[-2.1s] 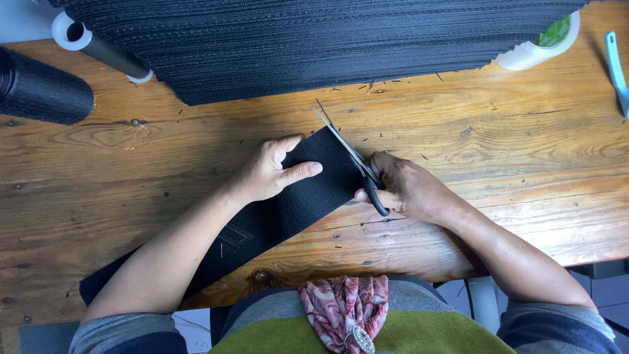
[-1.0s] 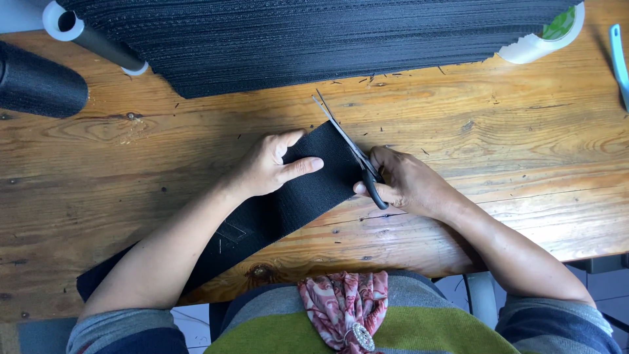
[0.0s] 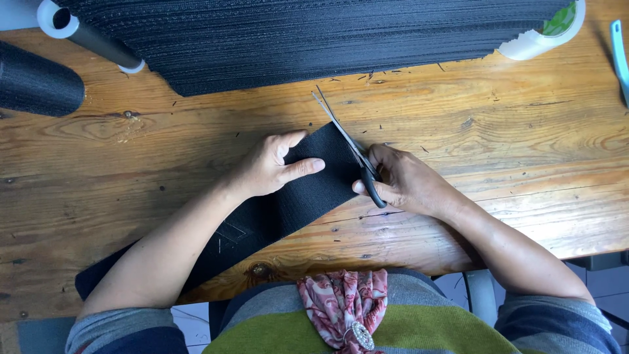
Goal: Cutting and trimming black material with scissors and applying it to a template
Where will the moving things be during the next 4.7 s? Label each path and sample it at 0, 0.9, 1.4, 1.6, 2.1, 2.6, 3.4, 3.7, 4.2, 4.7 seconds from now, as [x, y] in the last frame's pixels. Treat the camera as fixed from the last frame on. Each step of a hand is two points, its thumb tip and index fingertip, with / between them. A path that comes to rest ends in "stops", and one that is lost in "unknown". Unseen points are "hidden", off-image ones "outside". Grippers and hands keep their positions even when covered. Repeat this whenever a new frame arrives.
black-handled scissors: [358, 152] [359, 153] [357, 151] [357, 151] [373, 140] [373, 149] [367, 146] [366, 145] [369, 143] [372, 145]
right hand: [356, 189]/[372, 179] [354, 187]/[374, 178] [354, 186]/[373, 179] [354, 186]/[373, 177] [372, 170]/[385, 163] [381, 185]/[396, 157] [374, 183]/[392, 157] [375, 183]/[392, 157] [379, 180]/[396, 156] [379, 174]/[394, 165]

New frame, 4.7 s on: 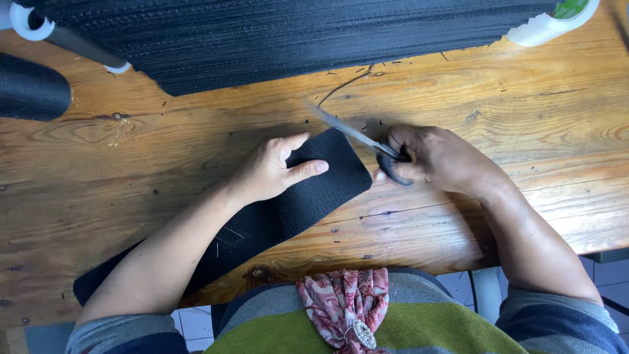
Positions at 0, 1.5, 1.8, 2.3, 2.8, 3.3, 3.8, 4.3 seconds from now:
left hand: [331, 166]/[327, 155] [332, 162]/[325, 151] [333, 163]/[327, 151] [331, 165]/[327, 151] [327, 169]/[320, 163] [333, 166]/[323, 159] [325, 166]/[332, 140] [325, 166]/[331, 141]
right hand: [379, 174]/[394, 164] [381, 184]/[396, 156] [381, 186]/[397, 161] [381, 188]/[400, 162] [375, 187]/[393, 162] [378, 176]/[394, 164] [395, 188]/[408, 169] [395, 188]/[408, 176]

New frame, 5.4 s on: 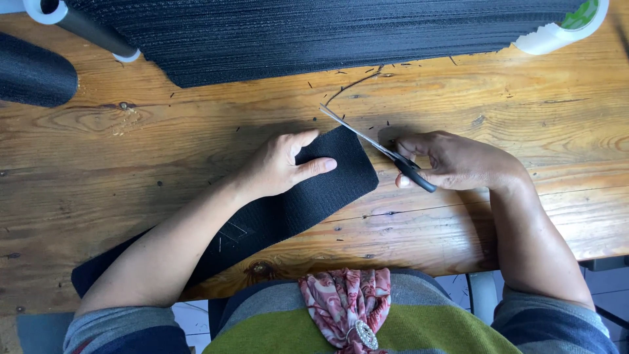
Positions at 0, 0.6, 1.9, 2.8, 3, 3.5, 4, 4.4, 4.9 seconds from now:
black-handled scissors: [383, 150] [381, 146] [378, 147] [375, 146] [386, 136] [386, 149] stops
left hand: [338, 164]/[327, 156] [338, 164]/[329, 156] [336, 164]/[321, 164] [333, 167]/[313, 169] [335, 166]/[335, 158] [331, 169]/[324, 138] [334, 168]/[329, 157] [334, 168]/[342, 142] [334, 168]/[331, 158]
right hand: [397, 183]/[404, 172] [395, 187]/[406, 166] [389, 183]/[405, 162] [389, 180]/[403, 162] [399, 175]/[417, 163] [403, 188]/[421, 170] [411, 187]/[419, 169] stops

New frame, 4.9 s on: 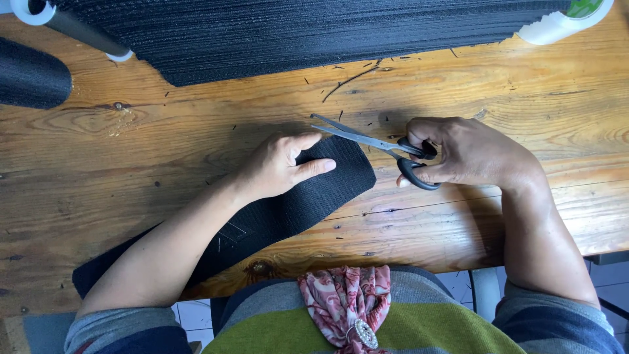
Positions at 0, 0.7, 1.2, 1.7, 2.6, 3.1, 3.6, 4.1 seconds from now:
left hand: [331, 165]/[328, 156] [329, 167]/[321, 134] [329, 167]/[322, 134] [332, 166]/[327, 155] [331, 166]/[330, 149] [330, 166]/[325, 138] [332, 166]/[336, 144] [332, 166]/[328, 145]
right hand: [408, 184]/[422, 162] [402, 173]/[420, 158] [409, 183]/[423, 167] [409, 186]/[424, 167] [410, 188]/[421, 163] [415, 182]/[427, 162] stops

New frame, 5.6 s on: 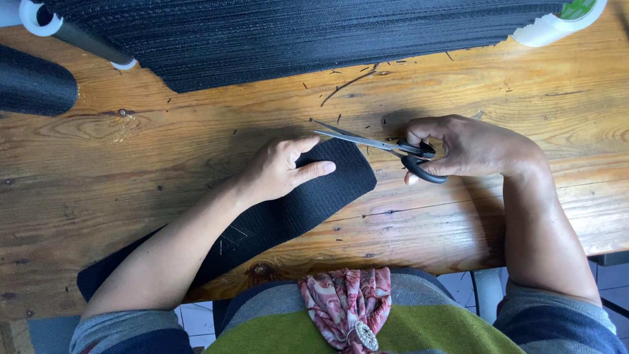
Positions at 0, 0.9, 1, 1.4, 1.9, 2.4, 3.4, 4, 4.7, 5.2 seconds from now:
black-handled scissors: [387, 147] [395, 104] [396, 102] [423, 90] [428, 83] [436, 94] stops
left hand: [331, 167]/[338, 145] [332, 165]/[317, 164] [332, 165]/[329, 154] [332, 165]/[307, 162] [332, 165]/[326, 155] [331, 164]/[316, 161] [336, 170]/[323, 144] [337, 170]/[325, 138] [330, 149]/[315, 156] [329, 146]/[309, 164]
right hand: [409, 182]/[426, 165] [415, 129]/[426, 109] [416, 126]/[433, 99] [450, 114]/[458, 83] [453, 100]/[464, 74] [466, 114]/[475, 80] [367, 139]/[371, 131] [365, 144]/[368, 154] stops

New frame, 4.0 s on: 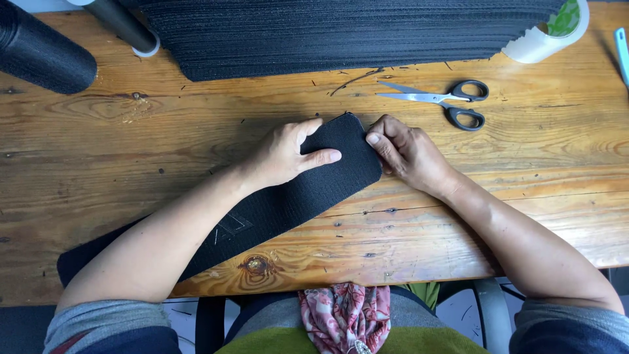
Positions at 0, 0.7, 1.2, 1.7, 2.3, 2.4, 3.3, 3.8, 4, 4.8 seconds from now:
left hand: [343, 155]/[332, 128] [336, 139]/[320, 150] [335, 136]/[314, 155] [332, 133]/[315, 154] [334, 134]/[314, 156] [333, 134]/[315, 157] [339, 136]/[313, 157] [338, 137]/[316, 154] stops

